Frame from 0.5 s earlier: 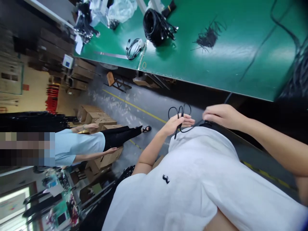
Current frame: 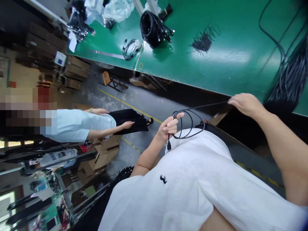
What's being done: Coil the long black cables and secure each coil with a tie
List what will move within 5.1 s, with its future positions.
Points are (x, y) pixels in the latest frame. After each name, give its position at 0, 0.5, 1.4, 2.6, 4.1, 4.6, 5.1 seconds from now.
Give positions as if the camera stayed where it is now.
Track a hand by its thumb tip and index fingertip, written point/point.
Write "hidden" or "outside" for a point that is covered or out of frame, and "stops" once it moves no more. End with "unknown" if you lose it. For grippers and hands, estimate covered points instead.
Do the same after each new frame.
long black cable: (185, 123) (164, 120) (192, 127) (176, 112) (174, 94) (202, 117) (200, 123)
left hand: (173, 117)/(179, 113) (152, 115)/(157, 108) (185, 119)/(191, 127) (167, 100)/(173, 100) unknown
right hand: (229, 103)/(228, 106) (237, 125)/(235, 129) (212, 107)/(208, 110) (240, 117)/(239, 122) (240, 134)/(239, 137) (215, 117)/(212, 115) (197, 119)/(195, 120)

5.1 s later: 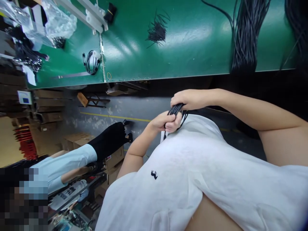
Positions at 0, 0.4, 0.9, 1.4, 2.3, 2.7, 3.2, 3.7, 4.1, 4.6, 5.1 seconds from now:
long black cable: (178, 114) (178, 114) (174, 113) (168, 106) (170, 112) (164, 99) (173, 110) (167, 96) (176, 85) (163, 88) (157, 64)
small black twist tie: hidden hidden hidden hidden hidden hidden hidden hidden hidden (168, 24) (182, 67)
left hand: (176, 115)/(177, 122) (172, 108)/(171, 113) (170, 107)/(170, 114) (161, 104)/(165, 110) (166, 111)/(166, 117) (159, 103)/(163, 110) (164, 108)/(166, 116) (172, 93)/(170, 102) (177, 76)/(175, 88) (163, 86)/(167, 98) (159, 65)/(165, 74)
right hand: (175, 111)/(175, 112) (173, 107)/(174, 105) (171, 105)/(165, 105) (169, 99)/(173, 101) (169, 103)/(166, 103) (164, 99)/(169, 104) (173, 102)/(171, 97) (171, 92)/(164, 94) (181, 81)/(174, 82) (171, 27)/(171, 28) (182, 64)/(180, 66)

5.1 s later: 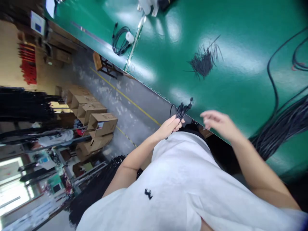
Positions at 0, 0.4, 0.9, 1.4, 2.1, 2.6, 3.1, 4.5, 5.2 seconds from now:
long black cable: (181, 112) (185, 127) (167, 128) (165, 143) (183, 135) (194, 125) (200, 109) (167, 76) (153, 42)
small black twist tie: (203, 120) (187, 126) hidden hidden hidden hidden hidden hidden hidden
left hand: (181, 117)/(183, 122) (186, 126)/(185, 126) (176, 126)/(177, 127) (178, 134)/(171, 133) (184, 125)/(192, 117) (189, 111)/(187, 102) (198, 119)/(200, 116) (158, 70)/(162, 72) (151, 57)/(150, 51)
right hand: (204, 119)/(201, 115) (189, 123)/(187, 122) (174, 131)/(172, 127) (169, 137)/(177, 132) (183, 120)/(186, 118) (187, 107)/(186, 111) (199, 115)/(199, 117) (204, 121)/(202, 125) (234, 153)/(239, 155)

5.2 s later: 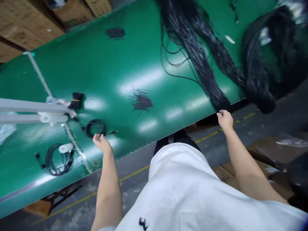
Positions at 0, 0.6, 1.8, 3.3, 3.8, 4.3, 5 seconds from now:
long black cable: hidden hidden (214, 124) (258, 163) (176, 180) (186, 177) (203, 188)
left hand: (103, 135)/(98, 133) (160, 140)/(158, 138) (227, 130)/(224, 127) (290, 183)/(268, 177) (180, 195)/(178, 190) (183, 189)/(181, 180) (206, 201)/(202, 182)
right hand: (218, 114)/(219, 112) (218, 100)/(218, 97) (220, 117)/(218, 121) (253, 149)/(233, 150) unknown

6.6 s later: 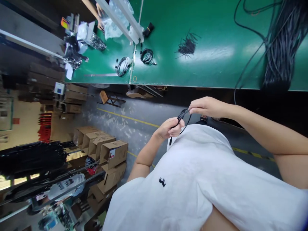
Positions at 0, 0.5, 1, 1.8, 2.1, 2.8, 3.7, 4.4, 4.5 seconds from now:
long black cable: (183, 119) (169, 112) (191, 111) (173, 115) (157, 106) (182, 110) (153, 108) (191, 115) (181, 111)
left hand: (181, 118)/(183, 127) (166, 105)/(169, 109) (194, 109)/(197, 115) (156, 106)/(163, 100) (145, 105)/(147, 103) (181, 111)/(188, 117) (142, 104)/(144, 98) (181, 110)/(189, 115) (164, 102)/(173, 102)
right hand: (188, 110)/(189, 113) (204, 120)/(206, 121) (199, 110)/(199, 114) (244, 70)/(244, 72) (215, 104)/(217, 109) (190, 102)/(193, 107) (233, 94)/(234, 97) (209, 88)/(209, 95) (222, 84)/(222, 90)

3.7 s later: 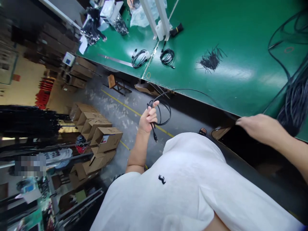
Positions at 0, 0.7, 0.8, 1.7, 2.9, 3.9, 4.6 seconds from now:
long black cable: (160, 113) (196, 132) (186, 123) (171, 117) (176, 144) (176, 127) (180, 121)
left hand: (150, 106)/(155, 101) (189, 126)/(195, 133) (174, 112)/(183, 115) (156, 108)/(163, 105) (176, 153)/(175, 157) (169, 115)/(171, 124) (176, 117)/(176, 125)
right hand: (242, 122)/(242, 125) (222, 112)/(219, 117) (235, 109)/(233, 114) (243, 125)/(243, 125) (177, 138)/(177, 138) (179, 119)/(183, 120) (179, 120)/(181, 119)

